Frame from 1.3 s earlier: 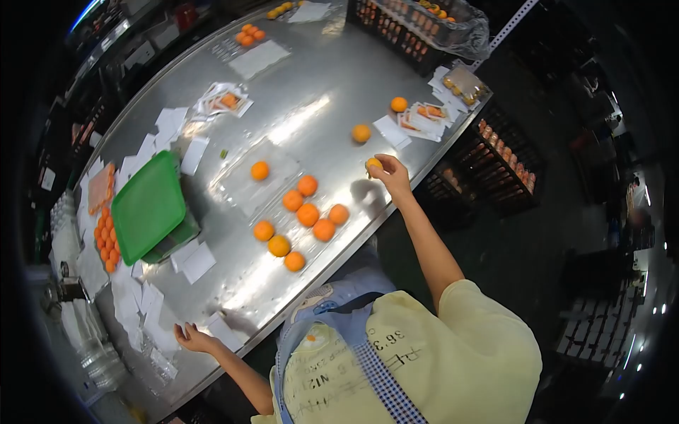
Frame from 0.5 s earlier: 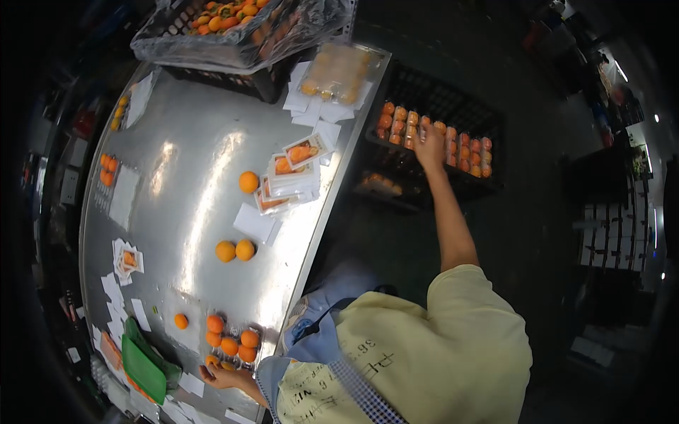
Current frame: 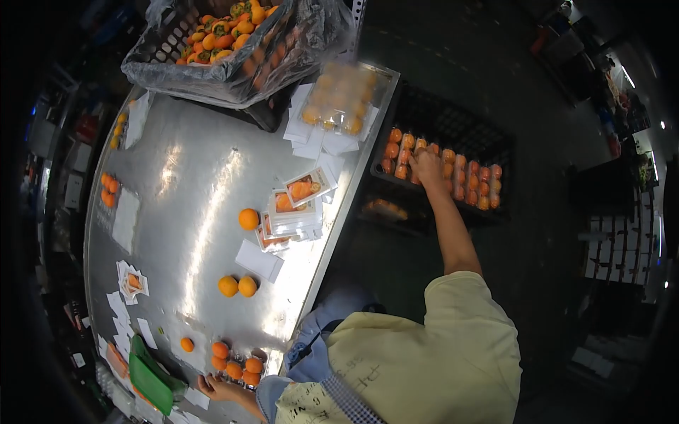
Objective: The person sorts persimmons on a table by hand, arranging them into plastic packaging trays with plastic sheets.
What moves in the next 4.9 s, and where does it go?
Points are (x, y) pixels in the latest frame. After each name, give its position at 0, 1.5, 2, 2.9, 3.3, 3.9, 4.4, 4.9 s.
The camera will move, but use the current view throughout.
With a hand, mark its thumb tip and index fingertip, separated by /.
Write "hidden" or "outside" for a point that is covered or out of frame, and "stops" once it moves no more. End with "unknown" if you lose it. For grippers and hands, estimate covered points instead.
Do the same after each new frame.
yellow-orange persimmon: (228, 285) (228, 285) (228, 285) (228, 285) (239, 236) (249, 206) stops
persimmon with green calyx: (248, 219) (248, 219) (248, 219) (248, 219) (249, 212) (240, 161) stops
clear clamshell tray of persimmons: (420, 159) (252, 295) (207, 402) (232, 393) (239, 350) (228, 304) (243, 292) (236, 310)
white translucent foam sheet: hidden (251, 297) (206, 408) (225, 405) (233, 360) (225, 308) (238, 299) (229, 322)
left hand: (205, 377)/(198, 374) (224, 340)/(233, 311) outside/(220, 417) (230, 419)/(220, 397) (239, 374)/(235, 360) (225, 325)/(226, 312) (231, 311)/(221, 306) (247, 350)/(240, 349)
right hand: (412, 157)/(419, 153) (280, 281)/(296, 269) (206, 408)/(202, 394) (217, 358)/(210, 338) (243, 245)/(231, 246) (234, 287)/(228, 268) (261, 299)/(273, 284) (260, 348)/(242, 349)

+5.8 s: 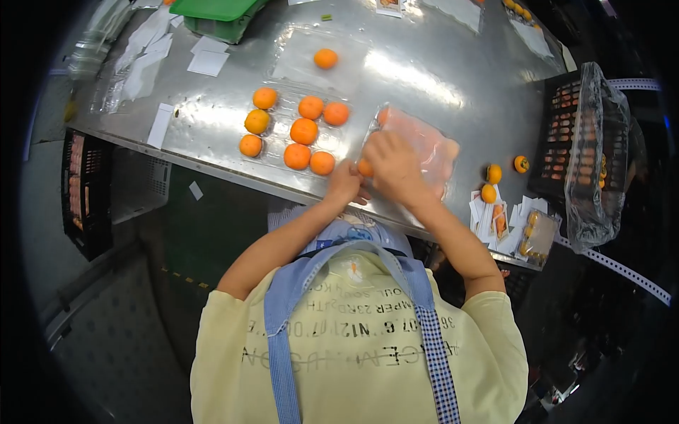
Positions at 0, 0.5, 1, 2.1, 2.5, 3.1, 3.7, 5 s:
clear clamshell tray of persimmons: (412, 157) (413, 148) (419, 145) (415, 145) (416, 148) (420, 151) (208, 124) (190, 99)
white translucent foam sheet: (419, 148) (510, 146) (480, 176) (458, 85) (445, 95) (458, 78) (196, 57) (174, 65)
orange persimmon: hidden (443, 169) (443, 171) (443, 171) (442, 175) (455, 179) (247, 116) (211, 83)
orange persimmon: hidden (413, 128) (410, 130) (410, 130) (410, 133) (421, 131) (198, 117) (179, 100)
orange persimmon: hidden (403, 148) (405, 149) (405, 149) (404, 153) (410, 157) (200, 144) (184, 114)
orange persimmon: hidden (425, 158) (423, 161) (423, 161) (421, 165) (434, 168) (224, 131) (199, 99)
left hand: (361, 176)/(359, 172) (358, 178)/(355, 171) (387, 101)/(377, 88) (405, 90)/(401, 91) (407, 92)/(403, 95) (414, 79)/(411, 83) (165, 94)/(172, 94) (136, 81)/(135, 80)
right hand: (378, 166)/(370, 151) (460, 60)/(461, 50) (470, 166)/(475, 169) (463, 112)/(470, 98) (451, 185)/(440, 184) (467, 187)/(457, 185) (267, 107)/(265, 121) (200, 72)/(202, 65)

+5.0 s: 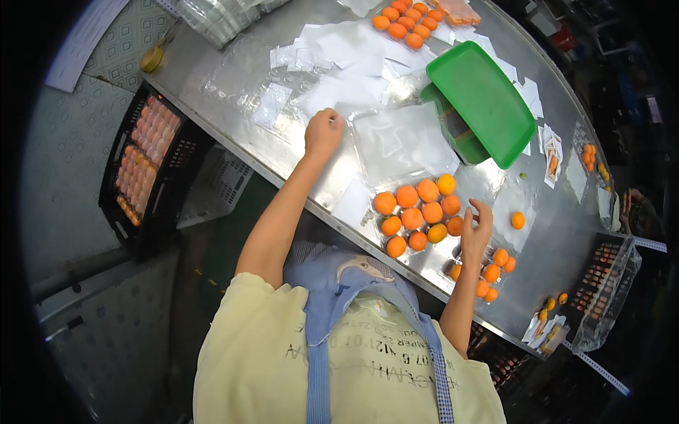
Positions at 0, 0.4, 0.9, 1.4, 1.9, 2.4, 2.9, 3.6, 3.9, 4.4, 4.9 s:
white translucent foam sheet: (339, 95) (259, 66) (219, 66) (238, 75) (233, 63) (237, 72) (239, 75) (261, 73) stops
clear plastic clamshell tray: (271, 108) (271, 108) (271, 108) (270, 105) (272, 109) (269, 123) (275, 127) (293, 131) (298, 125) (291, 122) (291, 122)
left hand: (338, 120)/(334, 117) (230, 68)/(232, 59) (219, 82)/(216, 86) (230, 94)/(223, 92) (232, 73)/(223, 55) (258, 78)/(256, 62) (263, 79)/(260, 61) (296, 106)/(302, 92) (299, 102)/(300, 86) (368, 158)/(364, 166) (352, 163)/(346, 169)
right hand: (471, 210)/(472, 202) (418, 171)/(415, 164) (350, 138)/(346, 131) (294, 122)/(299, 131) (287, 127)/(290, 135) (283, 149)/(286, 150) (285, 151)/(288, 150) (301, 178)/(305, 178) (411, 205)/(414, 199) (466, 218)/(468, 216) (451, 203)/(462, 192)

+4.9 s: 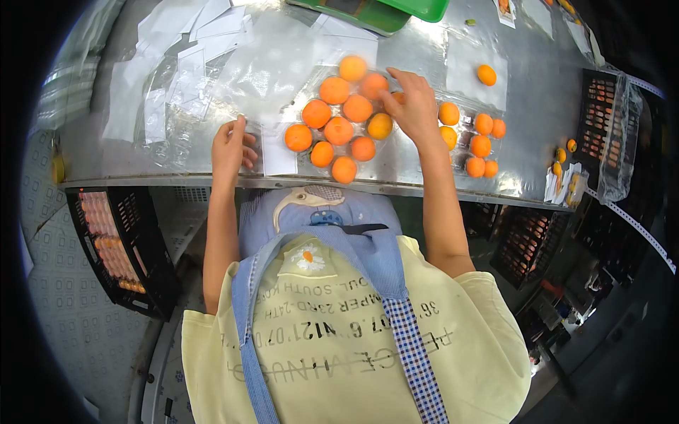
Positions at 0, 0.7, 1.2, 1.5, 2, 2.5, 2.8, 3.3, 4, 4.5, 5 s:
white translucent foam sheet: (278, 66) (264, 74) stops
orange persimmon: (373, 87) (377, 90) (349, 129) (595, 118) hidden hidden hidden hidden hidden hidden hidden
orange persimmon: (316, 113) (316, 113) (316, 113) (316, 113) (316, 113) (312, 114) (311, 116) (310, 115) (285, 131) (286, 138) (337, 120)
left hand: (243, 117)/(246, 125) (298, 140)/(300, 126) (319, 123)/(335, 117) (320, 127)/(333, 127) (288, 121)/(295, 116) (260, 129)/(265, 123) (261, 129)/(266, 124) (265, 127)/(270, 121) (261, 118)/(302, 117) (259, 121)/(307, 129) (282, 120)/(321, 128)
right hand: (384, 91)/(391, 72) (376, 104)/(392, 74) (348, 147)/(351, 106) (596, 122)/(592, 108) (456, 102)/(458, 87) (318, 125)/(310, 104) (323, 118)/(311, 108) (325, 119)/(309, 102) (302, 139)/(307, 92) (308, 121)/(305, 107) (332, 133)/(334, 111)

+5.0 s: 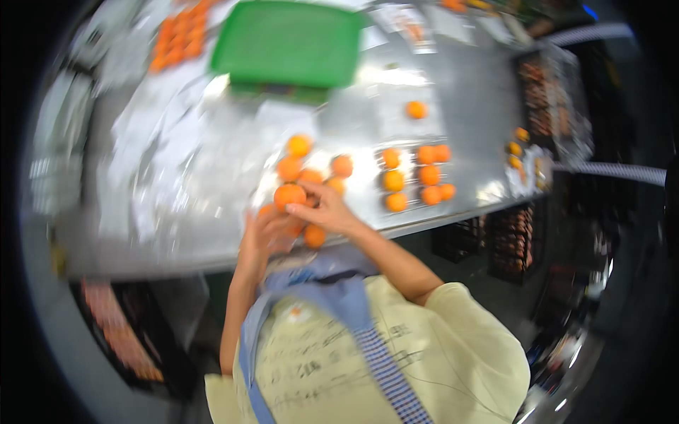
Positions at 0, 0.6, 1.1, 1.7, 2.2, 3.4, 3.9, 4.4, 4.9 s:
orange persimmon: (290, 197) (584, 115) hidden hidden hidden hidden hidden hidden hidden
orange persimmon: (300, 204) (300, 204) (298, 205) (301, 204) (282, 214) (270, 224) (276, 213) stops
left hand: (249, 206)/(282, 205) (273, 212)/(280, 210) (249, 219)/(256, 213) (264, 219)/(268, 209) (266, 222)/(268, 202) (239, 215)/(277, 216) (246, 219)/(263, 200) (244, 219)/(266, 205) (241, 224)/(245, 207)
right hand: (289, 208)/(288, 189) (490, 104)/(487, 95) (310, 209)/(298, 198) (308, 216)/(297, 195) (274, 235)/(269, 204) (271, 247)/(252, 215) (266, 232)/(267, 203) (277, 211)/(272, 208) (270, 239)/(259, 204)

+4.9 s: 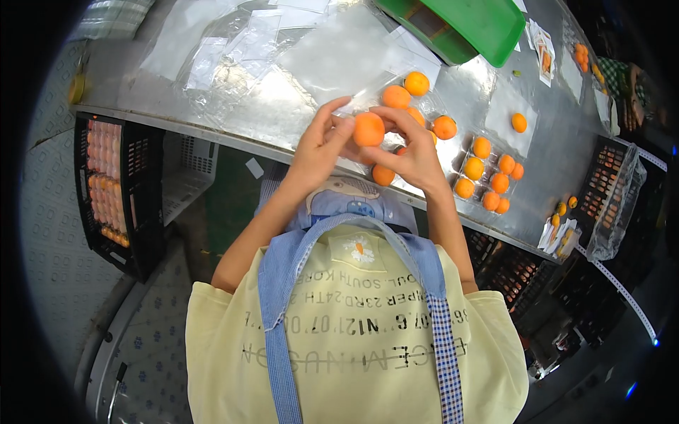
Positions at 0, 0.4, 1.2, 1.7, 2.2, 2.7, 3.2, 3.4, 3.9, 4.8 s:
clear plastic clamshell tray: (226, 79) (226, 79) (224, 70) (214, 75) (213, 74) (212, 67) stops
orange persimmon: (368, 130) (344, 121) (233, 84) (218, 86) (210, 82) (216, 81) stops
orange persimmon: (414, 118) (414, 118) (414, 118) (414, 118) (414, 118) (414, 118) (414, 120) (420, 120) (401, 136) (389, 137)
left hand: (347, 118)/(354, 104) (250, 112)/(259, 102) (175, 85)/(179, 88) (165, 86)/(169, 88) (166, 91)/(168, 93) (188, 67)/(186, 59) (287, 89)/(290, 81) (314, 104)/(318, 94) (392, 140)/(398, 114) (387, 166)/(383, 112)
right hand: (367, 150)/(375, 110) (334, 136)/(335, 105) (221, 92)/(212, 73) (206, 84)/(198, 76) (204, 93)/(192, 69) (421, 132)/(437, 123) (411, 129)/(422, 109) (415, 132)/(433, 109) (405, 162)/(431, 112) (385, 161)/(410, 120)

